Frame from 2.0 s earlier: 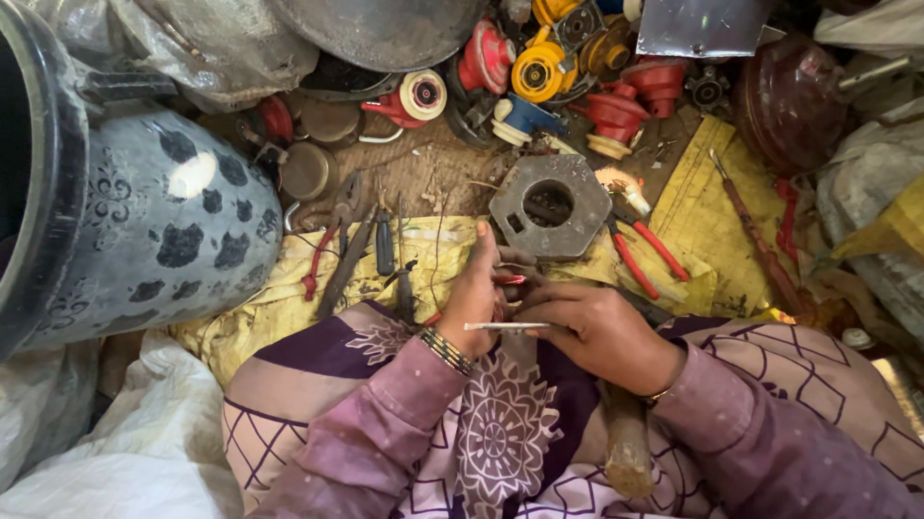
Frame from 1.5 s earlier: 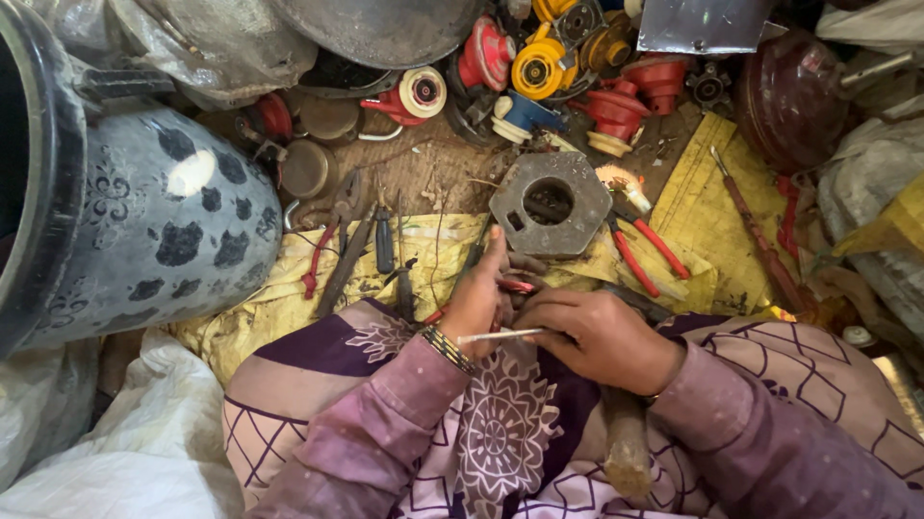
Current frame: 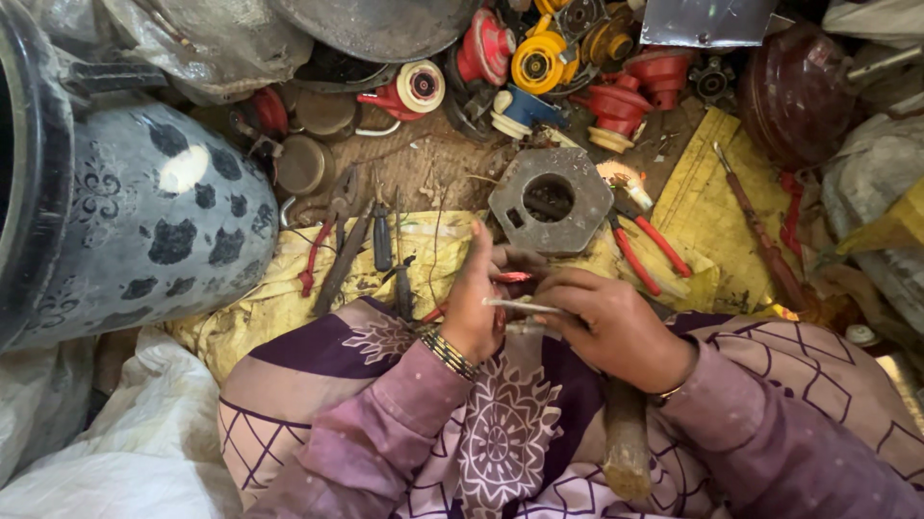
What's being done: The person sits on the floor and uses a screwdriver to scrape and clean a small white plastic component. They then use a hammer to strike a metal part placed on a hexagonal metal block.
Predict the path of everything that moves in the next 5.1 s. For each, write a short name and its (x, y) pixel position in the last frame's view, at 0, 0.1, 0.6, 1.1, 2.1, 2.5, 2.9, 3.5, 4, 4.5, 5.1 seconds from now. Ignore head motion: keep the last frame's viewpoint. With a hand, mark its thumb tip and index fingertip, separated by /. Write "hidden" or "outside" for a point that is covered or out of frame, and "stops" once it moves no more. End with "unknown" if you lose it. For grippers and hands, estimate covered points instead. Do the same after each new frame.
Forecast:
green-handled screwdriver: (540, 308) (526, 318) (545, 304) (547, 309) (607, 265) (606, 255) (584, 251) (579, 236) (630, 214) (600, 236) (623, 214)
small metal part with red plastic frame: (513, 288) (515, 291) (499, 283) (525, 282) (535, 251) (553, 259) (552, 276) (539, 274) (567, 264) (561, 286) (577, 276)
left hand: (470, 227)/(535, 261) (475, 229)/(537, 267) (462, 233)/(509, 256) (498, 232)/(526, 265) (542, 251)/(550, 240) (540, 278)/(544, 250) (533, 283)/(541, 264) (538, 270)/(524, 272) (535, 258)/(532, 271) (539, 260)/(539, 271) (560, 291)/(569, 280)
right hand: (545, 325)/(535, 302) (548, 328)/(535, 308) (543, 318)/(538, 291) (543, 313)/(545, 282) (577, 272)/(561, 230) (577, 263)/(556, 249) (561, 270)/(549, 277) (550, 263)/(559, 278) (597, 220)/(593, 235) (580, 236)/(577, 278) (609, 224)/(599, 267)

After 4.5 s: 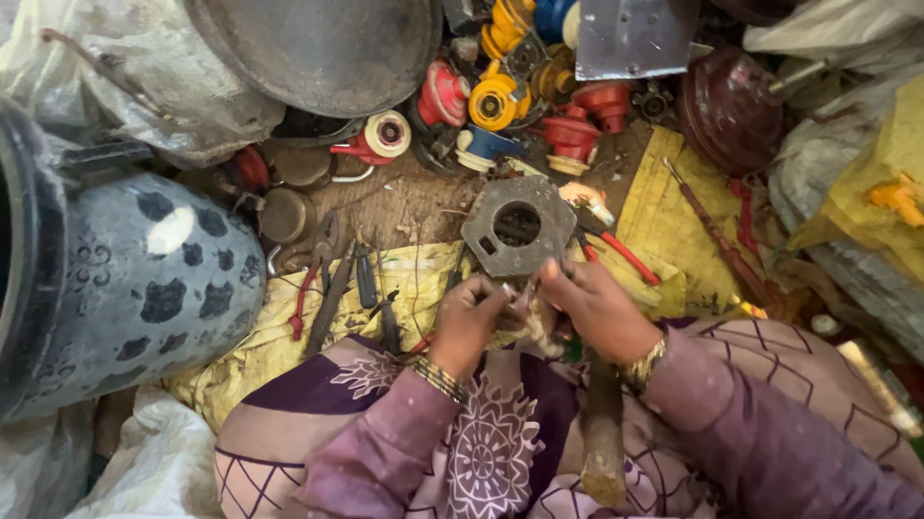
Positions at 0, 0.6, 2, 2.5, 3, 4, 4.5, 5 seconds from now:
green-handled screwdriver: (560, 259) (580, 238) (549, 260) (565, 253) (598, 245) (665, 246) hidden hidden
small metal part with red plastic frame: (531, 310) (542, 299) (547, 301) (549, 296) (535, 251) (481, 248) (488, 239) (486, 249)
wooden-handled hammer: (603, 415) (603, 415) (603, 415) (603, 415) (603, 415) (603, 415) (574, 418) (581, 483)
left hand: (510, 287)/(511, 297) (525, 315)/(535, 304) (543, 324)/(545, 308) (540, 330)/(542, 301) (525, 293)/(514, 259) (467, 250)/(463, 246) (508, 251)/(463, 225) (515, 263)/(476, 236)
right hand: (541, 262)/(545, 301) (567, 248)/(564, 289) (532, 285)/(527, 276) (540, 275)/(539, 277) (558, 250)/(563, 255) (610, 297)/(635, 280) (579, 390)/(595, 353) (666, 451)/(647, 414)

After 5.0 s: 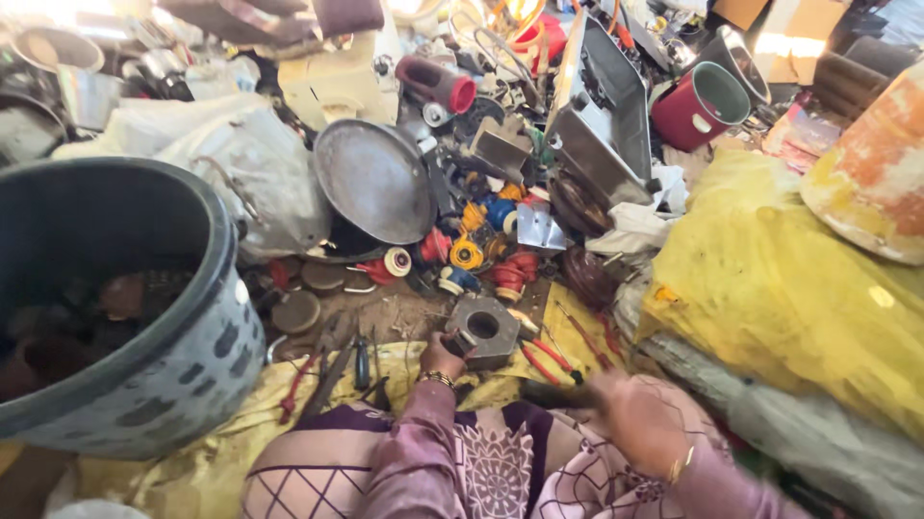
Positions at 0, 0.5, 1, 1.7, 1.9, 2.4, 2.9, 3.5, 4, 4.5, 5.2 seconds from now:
wooden-handled hammer: (570, 396) (608, 361) (569, 303) (541, 282) (514, 300) (560, 281) (525, 307) (524, 305) (511, 311) (508, 327) (509, 313)
left hand: (479, 350)/(449, 334) (468, 356)/(446, 329) (480, 353)/(451, 334) (473, 356)/(447, 341) (473, 354)/(445, 344) (473, 350)/(445, 343) (460, 358)/(444, 342) (468, 348)/(442, 341) (465, 350)/(443, 340) (467, 351)/(442, 343) (469, 340)/(446, 330)
right hand: (600, 406)/(587, 388) (583, 389)/(579, 372) (582, 339)/(582, 307) (541, 324)/(553, 290) (519, 328)/(522, 299) (553, 312)/(558, 304) (536, 336)/(536, 302) (535, 332)/(539, 301) (517, 339)/(521, 312) (519, 348)/(518, 322) (518, 336)/(523, 311)

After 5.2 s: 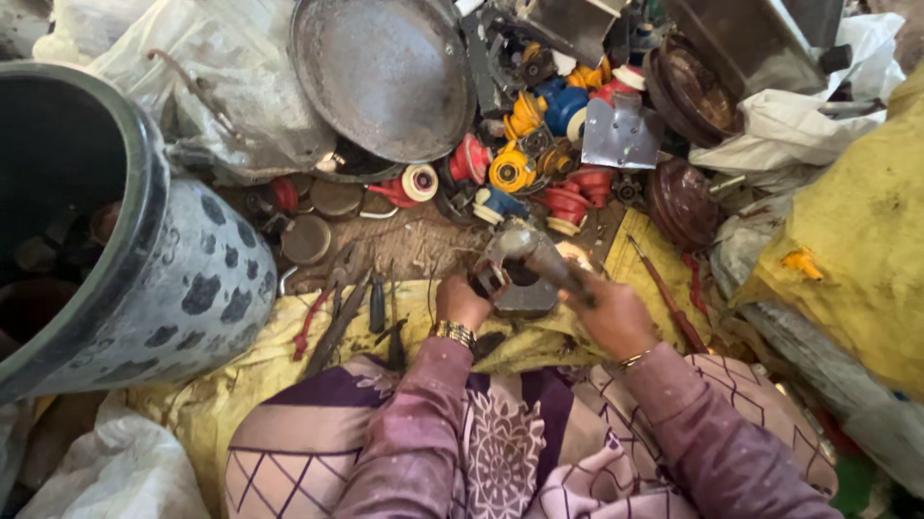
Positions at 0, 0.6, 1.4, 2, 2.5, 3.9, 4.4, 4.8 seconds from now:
small metal part with red plastic frame: (488, 278) (480, 260) (507, 341) (505, 334) (511, 335) (508, 344) (517, 345) (521, 347)
wooden-handled hammer: (552, 267) (548, 371) (617, 452) stops
left hand: (503, 287)/(477, 273) (500, 285)/(468, 242) (522, 383)/(492, 316) (524, 366)/(500, 318) (530, 360)/(498, 306) (510, 367)/(496, 323) (505, 370)/(492, 323) (512, 368)/(496, 331)
right hand: (560, 298)/(571, 264) (596, 379)/(600, 381) (607, 447)/(610, 425) (549, 321)/(533, 330) (539, 322)/(526, 331) (529, 350)/(520, 329) (529, 351)/(525, 329) (520, 361)/(521, 329)

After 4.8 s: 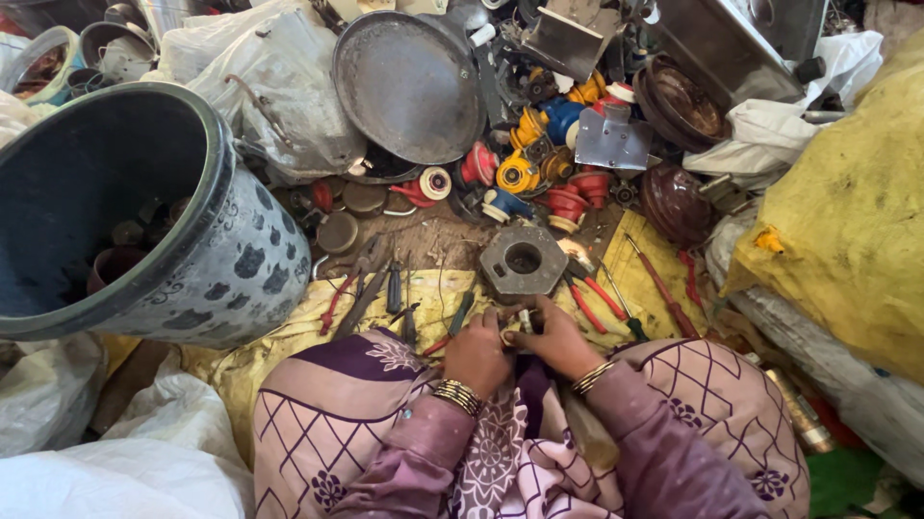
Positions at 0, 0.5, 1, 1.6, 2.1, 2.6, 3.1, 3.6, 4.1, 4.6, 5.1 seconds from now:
small metal part with red plastic frame: (513, 324) (509, 322) (481, 305) (262, 317) (167, 486) hidden hidden hidden hidden hidden hidden
small wire coil with white plastic: hidden (550, 291) (595, 269) (593, 266) (585, 267) (621, 266) (662, 265) (642, 271) (598, 289) (552, 308) (502, 328)
left hand: (504, 344)/(491, 310) (516, 345)/(495, 314) (485, 327)/(463, 295) (292, 324)/(253, 307) (220, 518)/(132, 464) outside (425, 505)/(407, 468) (454, 430)/(441, 404) (455, 256)/(463, 259) (491, 262)/(505, 275) (496, 308)/(511, 309)
right hand: (510, 337)/(514, 309) (550, 296)/(539, 302) (591, 276)/(588, 268) (594, 273)/(589, 268) (585, 270)/(583, 266) (588, 277)/(594, 273) (663, 268)/(656, 262) (643, 280)/(645, 273) (600, 269)/(609, 259) (578, 258)/(583, 247) (515, 330)/(515, 310)

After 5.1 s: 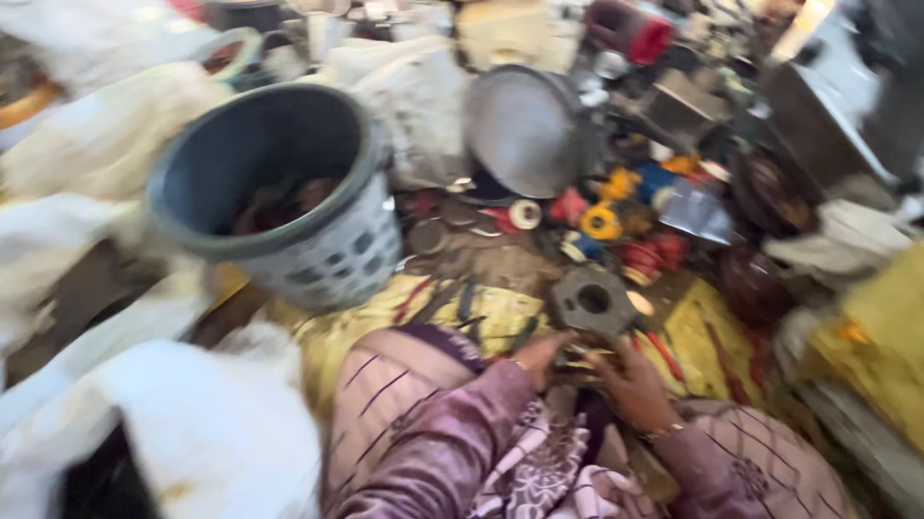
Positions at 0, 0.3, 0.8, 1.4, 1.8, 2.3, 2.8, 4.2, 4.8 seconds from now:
round maroon motor housing: (754, 284) (754, 284) (754, 284) (754, 284) (763, 285) (793, 284) (752, 283) (727, 285) (618, 302)
small wire coil with white plastic: (577, 356) (435, 293) hidden hidden hidden hidden hidden hidden hidden
left hand: (573, 336)/(587, 341) (440, 265)/(432, 253) (295, 191)/(242, 133) (701, 303)/(703, 283) (762, 283)/(781, 258) (782, 310)/(776, 306) (623, 292)/(625, 285) (730, 312)/(731, 260) (610, 350)/(632, 312)
right hand: (593, 359)/(593, 342) (611, 347)/(604, 349) (632, 341)/(632, 338) (600, 336)/(604, 340) (617, 350)/(610, 349) (621, 354)/(606, 345) (671, 329)/(664, 323) (735, 309)/(683, 301) (716, 298)/(691, 290)

